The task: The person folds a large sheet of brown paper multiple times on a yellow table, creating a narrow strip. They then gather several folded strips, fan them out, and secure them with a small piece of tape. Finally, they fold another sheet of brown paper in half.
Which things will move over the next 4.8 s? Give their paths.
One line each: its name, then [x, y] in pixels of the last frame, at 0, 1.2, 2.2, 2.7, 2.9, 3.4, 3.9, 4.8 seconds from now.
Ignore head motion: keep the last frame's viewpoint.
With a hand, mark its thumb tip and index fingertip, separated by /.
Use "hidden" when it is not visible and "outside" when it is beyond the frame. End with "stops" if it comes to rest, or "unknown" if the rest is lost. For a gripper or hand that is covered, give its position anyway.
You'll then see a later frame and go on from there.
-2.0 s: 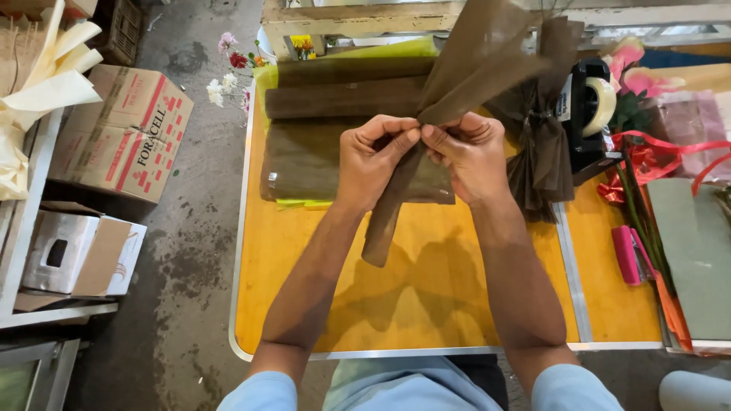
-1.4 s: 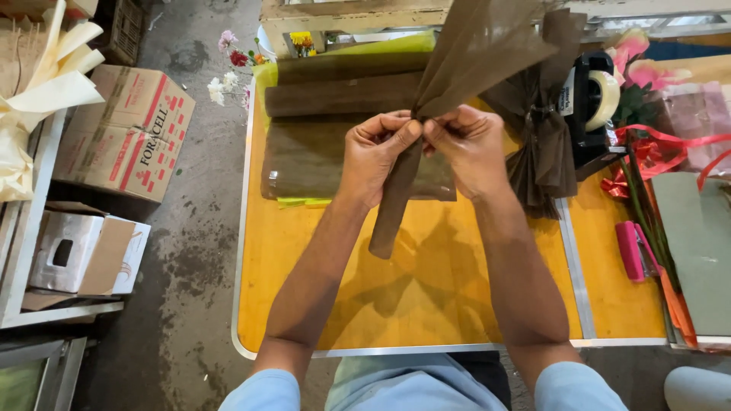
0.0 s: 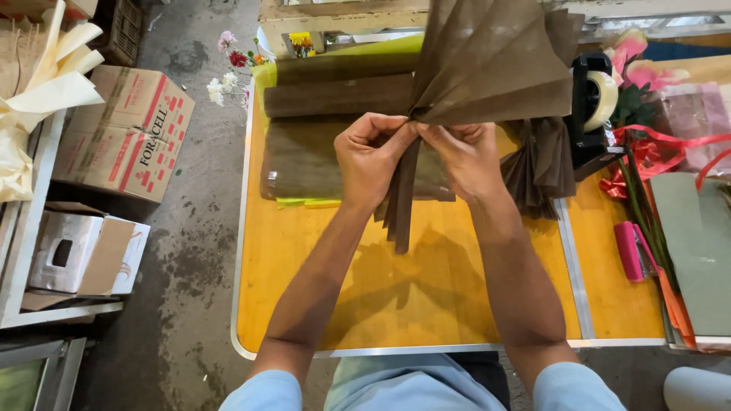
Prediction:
pleated brown paper fan: [440, 97] [433, 98] [445, 105] [446, 110] [456, 106] [438, 111] [425, 103] [429, 98]
left hand: [420, 125]/[405, 120] [420, 124]/[417, 126] [424, 140]/[423, 139] [431, 144]/[427, 138] [428, 145]/[423, 138] [419, 137]/[413, 140] [413, 128]/[402, 137] [410, 129]/[406, 125]
right hand: [414, 122]/[419, 115] [424, 112]/[429, 122] [427, 130]/[422, 118] [427, 126]/[419, 115] [441, 130]/[436, 121] [566, 112]/[563, 113] [608, 117]/[605, 127] [614, 158]/[608, 167]

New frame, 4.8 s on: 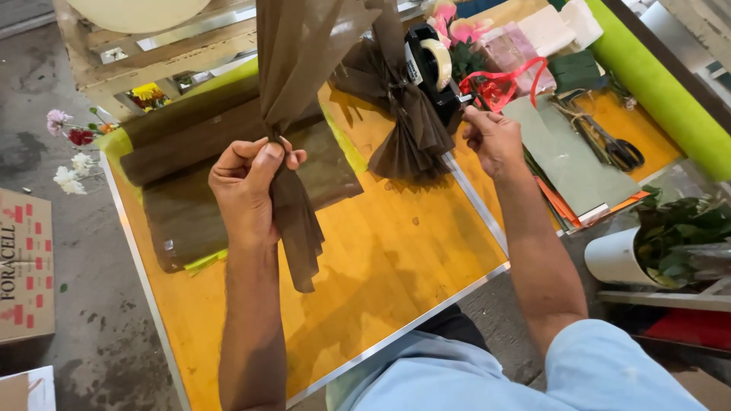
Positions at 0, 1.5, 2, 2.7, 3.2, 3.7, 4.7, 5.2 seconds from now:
pleated brown paper fan: [282, 114] [401, 133] [397, 140] [383, 132] [398, 142] [416, 154] [403, 158] [374, 128]
small piece of clear tape: [465, 100] [394, 180] [379, 175] [370, 167] [384, 172] [391, 177] [372, 176] [361, 175]
left hand: [278, 149]/[273, 146] [380, 172]/[374, 165] [374, 177]/[373, 166] [353, 164]/[357, 167] [370, 165]/[372, 165] [382, 181]/[383, 179] [386, 183]/[384, 191] [353, 170]/[357, 161]
right hand: [466, 107]/[466, 116] [406, 185]/[402, 188] [373, 169]/[378, 179] [373, 176]/[378, 166] [370, 180]/[368, 172] [397, 181]/[394, 154] [568, 79]/[554, 66] [360, 184]/[357, 174]

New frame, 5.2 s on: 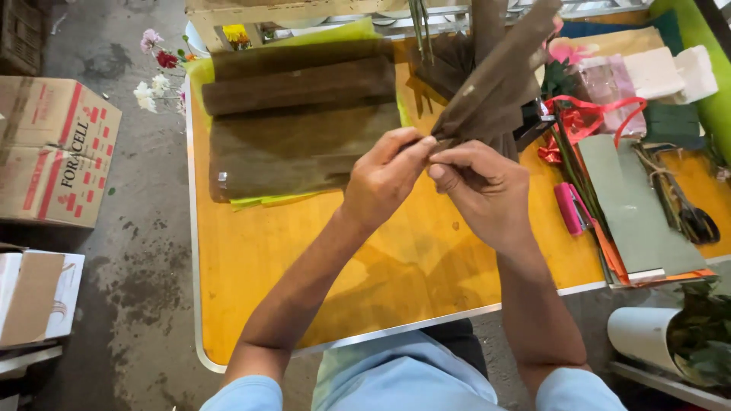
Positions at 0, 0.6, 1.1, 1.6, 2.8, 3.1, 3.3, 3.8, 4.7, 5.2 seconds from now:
pleated brown paper fan: [463, 114] [447, 109] [455, 120] [435, 98] [460, 105] [445, 102] [422, 102] [432, 104] [437, 115] [428, 115]
small piece of clear tape: [434, 158] [433, 150] [434, 152] [428, 147] [435, 135] [423, 128] [415, 124] [418, 126] [428, 145] [422, 140]
left hand: [426, 151]/[434, 143] [426, 152]/[434, 141] [431, 155]/[439, 148] [416, 135]/[420, 120] [428, 139]/[431, 132] [422, 140]/[421, 130] [413, 131]/[416, 126] [412, 127]/[413, 129] [420, 147]/[419, 144] [420, 140]/[418, 132]
right hand: [430, 166]/[431, 155] [429, 167]/[434, 159] [434, 159]/[439, 153] [440, 143]/[439, 142] [433, 133]/[438, 141] [435, 132]/[437, 133] [425, 126]/[433, 126] [409, 136]/[423, 134] [427, 149]/[430, 130] [431, 131]/[430, 138]

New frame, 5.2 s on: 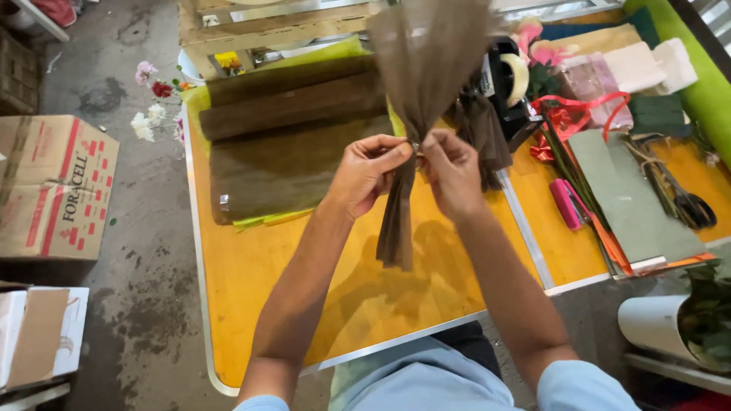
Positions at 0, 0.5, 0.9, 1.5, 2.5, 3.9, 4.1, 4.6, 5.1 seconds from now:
pleated brown paper fan: [419, 123] [407, 127] [472, 78] [472, 89] [472, 84] [457, 78] stops
left hand: [414, 148]/[411, 140] [408, 149]/[415, 145] [432, 157]/[408, 130] [382, 129]/[385, 112] [478, 168]/[480, 151] [356, 255]/[341, 240] [361, 232]/[333, 212] [360, 242]/[335, 223] [355, 189]/[336, 164]
right hand: [423, 139]/[423, 145] [415, 152]/[418, 148] [475, 85]/[476, 78] [478, 79]/[485, 80] [522, 154]/[519, 144] [402, 179]/[402, 176] [393, 200]/[392, 187] [375, 179]/[374, 167] [377, 98]/[389, 92]

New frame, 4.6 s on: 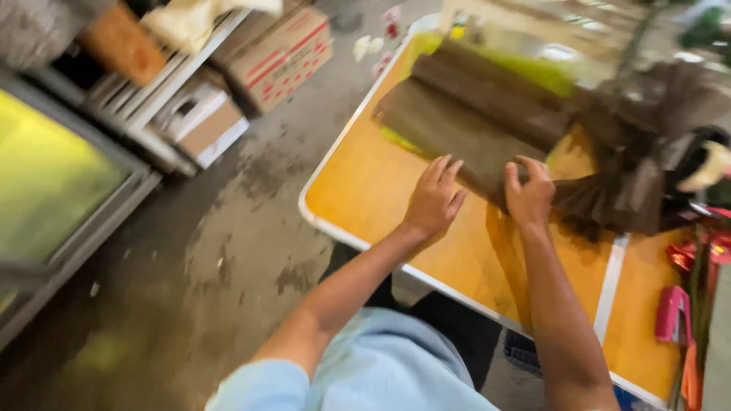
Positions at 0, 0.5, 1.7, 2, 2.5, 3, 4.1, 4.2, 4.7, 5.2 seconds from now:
folded brown paper sheet: [489, 98] [480, 99] [471, 143] [460, 168] [473, 155] [472, 202] [433, 176] [435, 176] [426, 184] [429, 180]
left hand: [466, 191]/[461, 161] [487, 164]/[487, 136] [450, 104]/[438, 100] [453, 102]/[438, 92] [475, 99]/[477, 85] [452, 159]/[459, 140] [395, 195]/[389, 182] [397, 197]/[390, 184] [370, 176]/[374, 165] [387, 197]/[383, 184]
right hand: [511, 163]/[517, 156] [559, 116]/[572, 120] [515, 196]/[554, 168] [525, 189]/[544, 176] [477, 137]/[489, 136] [503, 162]/[486, 160] [507, 157]/[504, 129] [513, 157]/[513, 133] [522, 191]/[513, 177] [530, 180]/[526, 172]

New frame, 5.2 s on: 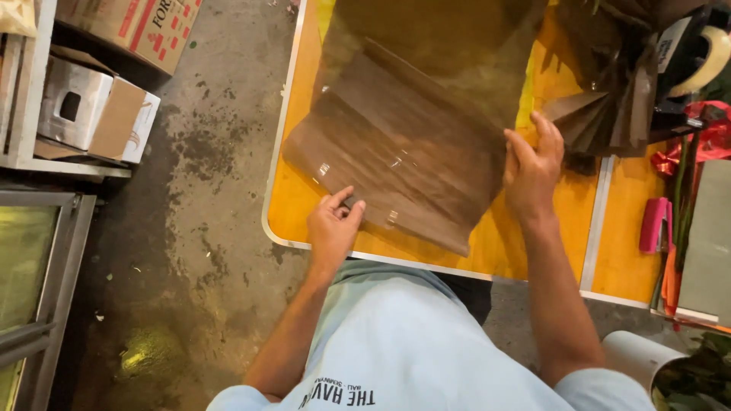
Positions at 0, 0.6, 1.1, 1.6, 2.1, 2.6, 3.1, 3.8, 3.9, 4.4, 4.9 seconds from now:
folded brown paper sheet: [397, 154] [392, 162] [404, 174] [409, 186] [427, 192] [445, 179] [442, 157] [440, 157] [442, 158] [445, 166] [443, 172]
left hand: [360, 206]/[351, 188] [343, 199]/[344, 171] [341, 176]/[339, 148] [348, 177]/[346, 151] [343, 189]/[367, 182] [338, 200]/[374, 164] [363, 177]/[360, 182] [369, 180]/[360, 176] [367, 180]/[358, 164] [366, 172]/[364, 143] [379, 189]/[366, 163]
right hand: [512, 141]/[507, 134] [490, 184]/[485, 175] [493, 242]/[480, 228] [483, 217]/[481, 212] [511, 225]/[497, 211] [514, 212]/[510, 205] [501, 212]/[517, 186] [500, 194]/[513, 203] [507, 193]/[516, 211] [501, 209]/[512, 220] [494, 211]/[498, 192]

